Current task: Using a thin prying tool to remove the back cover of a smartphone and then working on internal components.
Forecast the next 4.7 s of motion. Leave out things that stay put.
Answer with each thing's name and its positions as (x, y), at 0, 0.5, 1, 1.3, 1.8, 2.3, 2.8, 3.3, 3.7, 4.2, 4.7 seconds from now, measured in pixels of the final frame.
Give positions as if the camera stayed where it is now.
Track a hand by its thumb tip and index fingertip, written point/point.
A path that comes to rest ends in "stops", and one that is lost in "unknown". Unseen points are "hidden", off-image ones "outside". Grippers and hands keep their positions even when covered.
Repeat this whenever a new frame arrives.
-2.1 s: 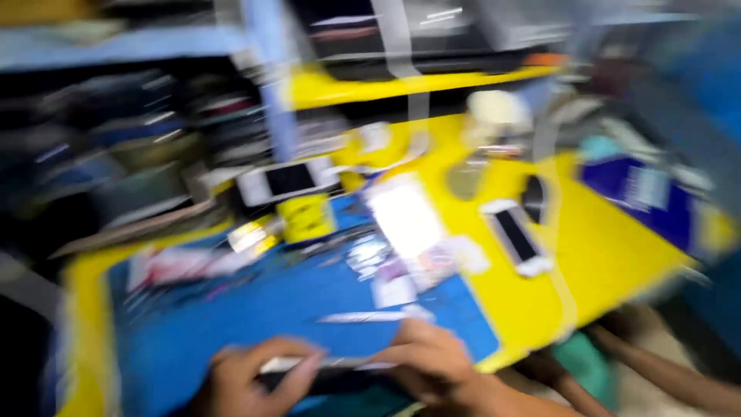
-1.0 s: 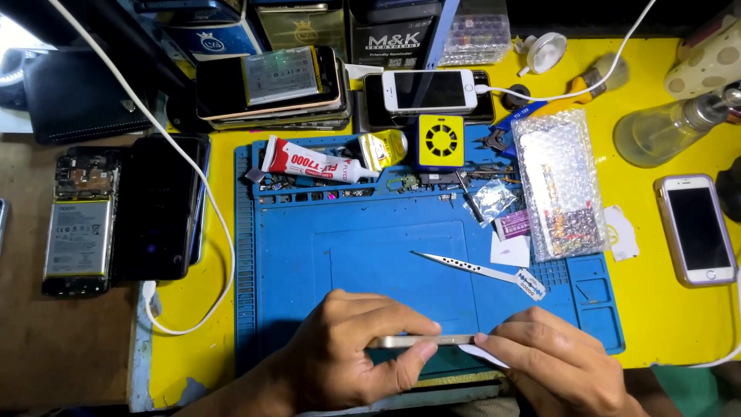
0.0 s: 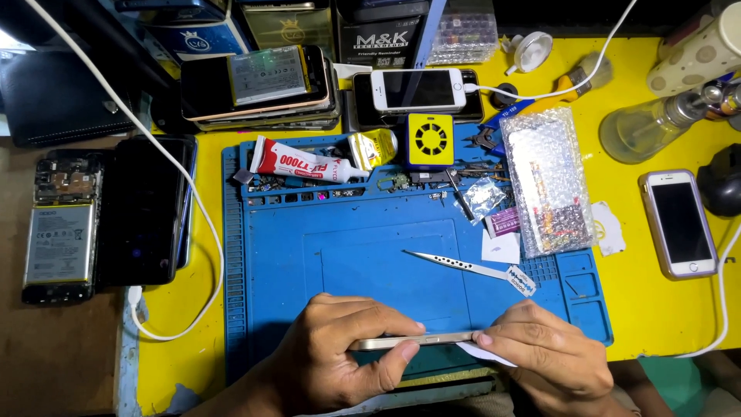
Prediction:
black-screen smartphone with gold frame: (417, 342) (425, 334) (427, 333) (423, 338) (424, 341) (436, 339) (438, 341) (448, 348) (448, 350) (459, 360) (496, 360)
thin white prying card: (485, 353) (486, 346) (478, 346) (473, 349) (470, 354) (469, 352) (464, 353) (464, 361) (481, 362) (476, 375) (509, 376)
left hand: (416, 347)/(416, 333) (423, 339)/(424, 327) (428, 336)/(429, 329) (435, 340)/(435, 333) (446, 341)/(443, 337) (423, 329)/(437, 340) (428, 331)/(440, 342) (442, 337)/(449, 347) (442, 329)/(465, 346) (459, 336)/(468, 349) (492, 321)/(459, 357)
right hand: (491, 358)/(480, 335) (488, 346)/(474, 330) (478, 344)/(467, 326) (477, 349)/(462, 331) (474, 349)/(458, 330) (478, 355)/(464, 341) (472, 356)/(461, 340) (474, 364)/(461, 343) (469, 364)/(473, 352) (482, 381)/(471, 361) (509, 373)/(497, 361)

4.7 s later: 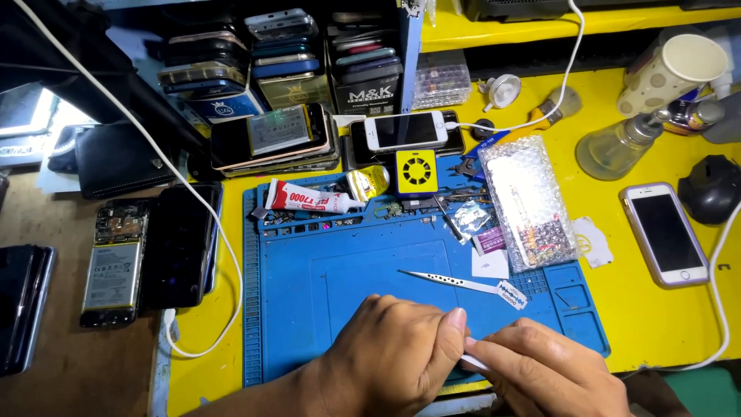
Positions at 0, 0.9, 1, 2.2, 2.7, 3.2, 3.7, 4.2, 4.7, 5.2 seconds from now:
black-screen smartphone with gold frame: (465, 351) (449, 303) (447, 302) (469, 331) (483, 330) (494, 335) (506, 337) (516, 339) (522, 340) (521, 335)
thin white prying card: (475, 363) (516, 276) (515, 276) (514, 332) (519, 337) (519, 343) (527, 352) (521, 356) (520, 353) (519, 348)
left hand: (459, 316)/(439, 355) (413, 238)/(490, 266) (412, 239)/(489, 269) (446, 330)/(487, 319) (457, 328)/(499, 325) (480, 338)/(508, 330) (485, 316)/(514, 334) (499, 322)/(518, 338) (509, 323)/(520, 338) (508, 317)/(516, 336)
right hand: (473, 360)/(465, 351) (502, 282)/(498, 278) (500, 283)/(497, 279) (503, 333)/(503, 321) (517, 343)/(505, 321) (537, 364)/(510, 325) (557, 371)/(540, 345) (561, 387)/(529, 359) (557, 386)/(526, 353) (558, 375)/(527, 345)

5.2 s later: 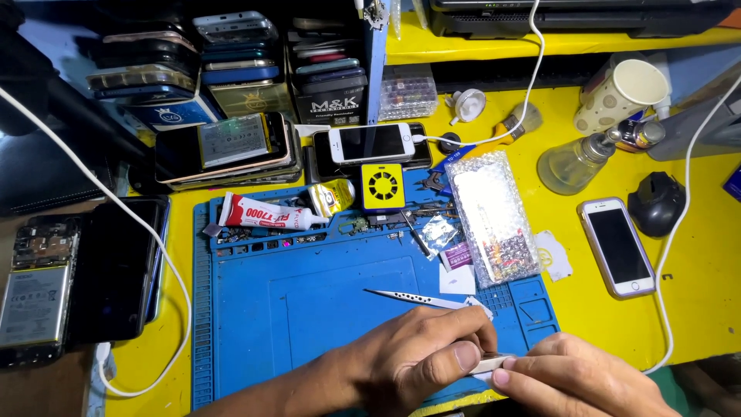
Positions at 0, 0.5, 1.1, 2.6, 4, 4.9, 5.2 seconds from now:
black-screen smartphone with gold frame: (486, 365) (489, 363) (484, 346) (425, 326) (395, 336) (394, 347) (399, 344)
thin white prying card: (484, 376) (487, 374) hidden (493, 343) (444, 347) (424, 350) (423, 350)
left hand: (473, 352)/(482, 365) (485, 341)/(492, 358) (496, 306)/(495, 351) (393, 329)/(402, 318) (395, 323)/(407, 329) (406, 330)/(413, 340) (392, 318)/(410, 343)
right hand: (522, 405)/(492, 374) (503, 393)/(483, 362) (509, 385)/(489, 342) (510, 339)/(507, 331) (455, 353)/(449, 340) (429, 372)/(424, 344) (431, 366)/(429, 349)

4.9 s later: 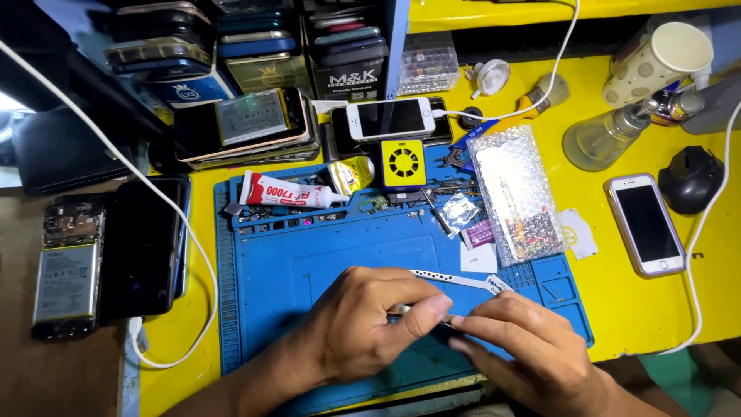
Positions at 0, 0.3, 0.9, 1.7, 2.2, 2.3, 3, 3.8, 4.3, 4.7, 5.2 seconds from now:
black-screen smartphone with gold frame: (426, 321) (431, 318) (448, 326) (400, 305) (385, 323) (386, 329) (401, 339) (395, 232) (397, 150) (377, 86) (385, 35)
thin white prying card: (452, 326) (451, 325) (445, 330) (486, 231) (474, 260) stops
SIM ejector pin on metal chain: hidden hidden hidden hidden hidden hidden hidden outside outside outside (541, 62)
left hand: (441, 304)/(445, 314) (428, 292)/(442, 317) (446, 303)/(447, 330) (369, 261)/(397, 278) (364, 295)/(387, 311) (370, 306)/(389, 321) (370, 306)/(388, 325) (403, 223)/(403, 194) (387, 144)/(393, 128) (392, 87)/(392, 52) (473, 17)/outside
right hand: (460, 345)/(456, 319) (463, 340)/(460, 323) (458, 347)/(450, 323) (526, 230)/(529, 201) (436, 338)/(436, 315) (435, 336)/(429, 317) (471, 350)/(461, 311) (511, 232)/(493, 238) unknown

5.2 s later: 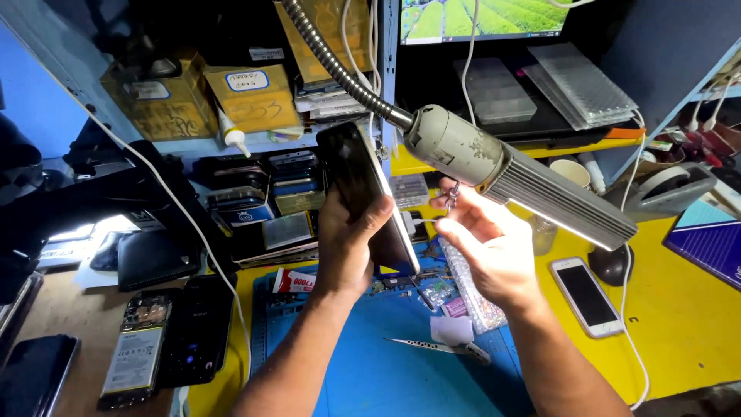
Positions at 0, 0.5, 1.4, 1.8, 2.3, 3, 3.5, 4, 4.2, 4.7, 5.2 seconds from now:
black-screen smartphone with gold frame: (367, 197) (372, 182) (386, 175) (363, 189) (332, 303) (315, 306) (334, 303) (340, 306) (330, 303) stops
SIM ejector pin on metal chain: (449, 199) (455, 218) (448, 218) (458, 215) (450, 184) stops
left hand: (399, 192)/(375, 174) (410, 181)/(377, 167) (430, 178)/(390, 161) (397, 187)/(364, 171) (350, 302)/(337, 281) (333, 299)/(315, 285) (353, 302)/(326, 296) (363, 313)/(328, 293) (357, 308)/(325, 292) (350, 308)/(324, 298) (358, 312)/(328, 295)
right hand: (443, 225)/(455, 186) (443, 232)/(455, 227) (447, 241)/(463, 233) (459, 234)/(474, 226) (562, 199)/(542, 158) (367, 328)/(363, 321) (377, 336)/(378, 339) (378, 353)/(380, 347) (383, 347)/(383, 344) (368, 350)/(362, 343) (369, 352)/(361, 340)

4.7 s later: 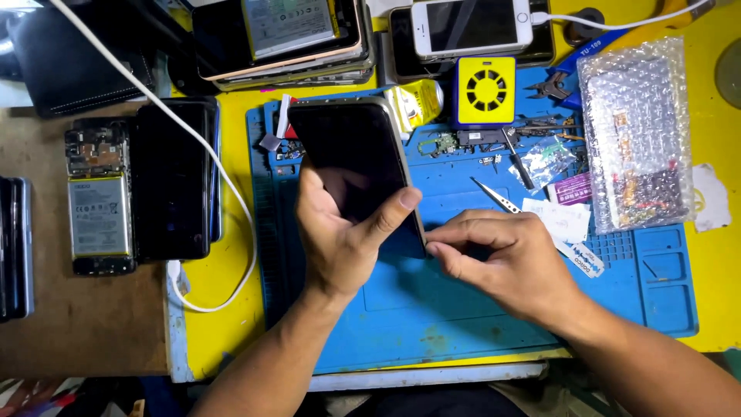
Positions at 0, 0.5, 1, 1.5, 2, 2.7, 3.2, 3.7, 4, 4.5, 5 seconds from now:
black-screen smartphone with gold frame: (364, 176) (369, 180) (387, 180) (401, 179) (413, 190) (438, 224) (451, 227) (444, 217) (439, 226) (452, 262) (459, 265)
left hand: (410, 191)/(363, 167) (425, 201)/(370, 161) (420, 206)/(371, 168) (396, 220)/(371, 185) (405, 210)/(394, 185) (459, 226)/(438, 202) (477, 254)/(444, 208) (484, 244)/(425, 150) (484, 248)/(421, 174) (480, 277)/(452, 229) (486, 282)/(458, 230)
right hand: (430, 251)/(422, 240) (431, 253)/(420, 234) (436, 248)/(433, 246) (447, 234)/(444, 242) (449, 230)/(448, 217) (479, 225)/(501, 137) (514, 198)/(510, 173) (503, 219)/(495, 188) (496, 232)/(490, 209) (485, 268)/(463, 214) (487, 258)/(466, 223)

